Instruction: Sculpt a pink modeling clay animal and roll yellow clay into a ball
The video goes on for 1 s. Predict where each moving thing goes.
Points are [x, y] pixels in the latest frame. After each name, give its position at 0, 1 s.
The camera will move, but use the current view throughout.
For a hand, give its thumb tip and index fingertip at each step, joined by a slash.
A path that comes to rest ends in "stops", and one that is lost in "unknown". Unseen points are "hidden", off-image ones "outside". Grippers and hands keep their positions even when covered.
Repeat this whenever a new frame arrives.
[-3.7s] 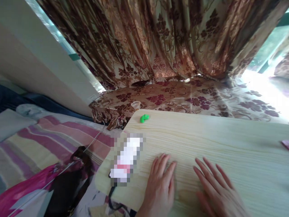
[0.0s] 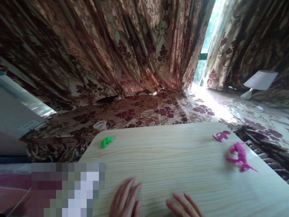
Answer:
right hand: [177, 210]/[163, 203] outside/[170, 209]

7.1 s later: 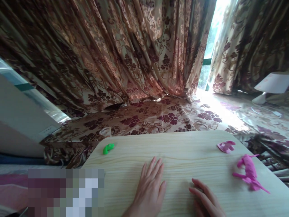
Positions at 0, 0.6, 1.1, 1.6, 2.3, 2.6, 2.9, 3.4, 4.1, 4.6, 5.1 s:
yellow clay ball: hidden hidden [162, 191] [161, 190] [159, 188] [159, 188] [163, 192] [170, 200] hidden hidden hidden
left hand: [164, 185]/[167, 166] [175, 182]/[176, 163] [181, 210]/[183, 184] [166, 212]/[172, 189] [182, 199]/[184, 174] [160, 179]/[161, 162] [196, 200]/[196, 177] outside/[193, 199] [187, 181]/[184, 160] [193, 195]/[193, 175] [189, 209]/[193, 185]

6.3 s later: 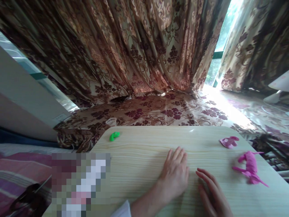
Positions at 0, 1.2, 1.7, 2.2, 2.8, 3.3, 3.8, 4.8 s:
yellow clay ball: hidden hidden hidden [177, 191] [167, 195] [169, 196] [169, 198] [175, 202]
left hand: [189, 167]/[188, 153] [186, 161]/[184, 149] [192, 172]/[193, 158] [180, 201]/[178, 179] [164, 182]/[175, 194] [165, 180]/[176, 194] [162, 183]/[173, 193] [171, 190]/[182, 201]
right hand: [202, 189]/[197, 175] [201, 189]/[196, 175] [200, 188]/[196, 175] [202, 191]/[197, 176] [167, 208]/[168, 180] [165, 214]/[167, 179] outside/[165, 191] [172, 216]/[170, 186]

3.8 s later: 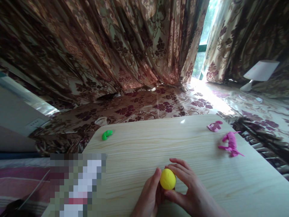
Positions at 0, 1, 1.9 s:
yellow clay ball: [168, 179] [174, 181] [171, 171]
left hand: [161, 168]/[171, 175] [170, 172]/[180, 179] [150, 159]/[159, 143]
right hand: [166, 197]/[164, 174] [172, 193]/[169, 169] [155, 183]/[162, 142]

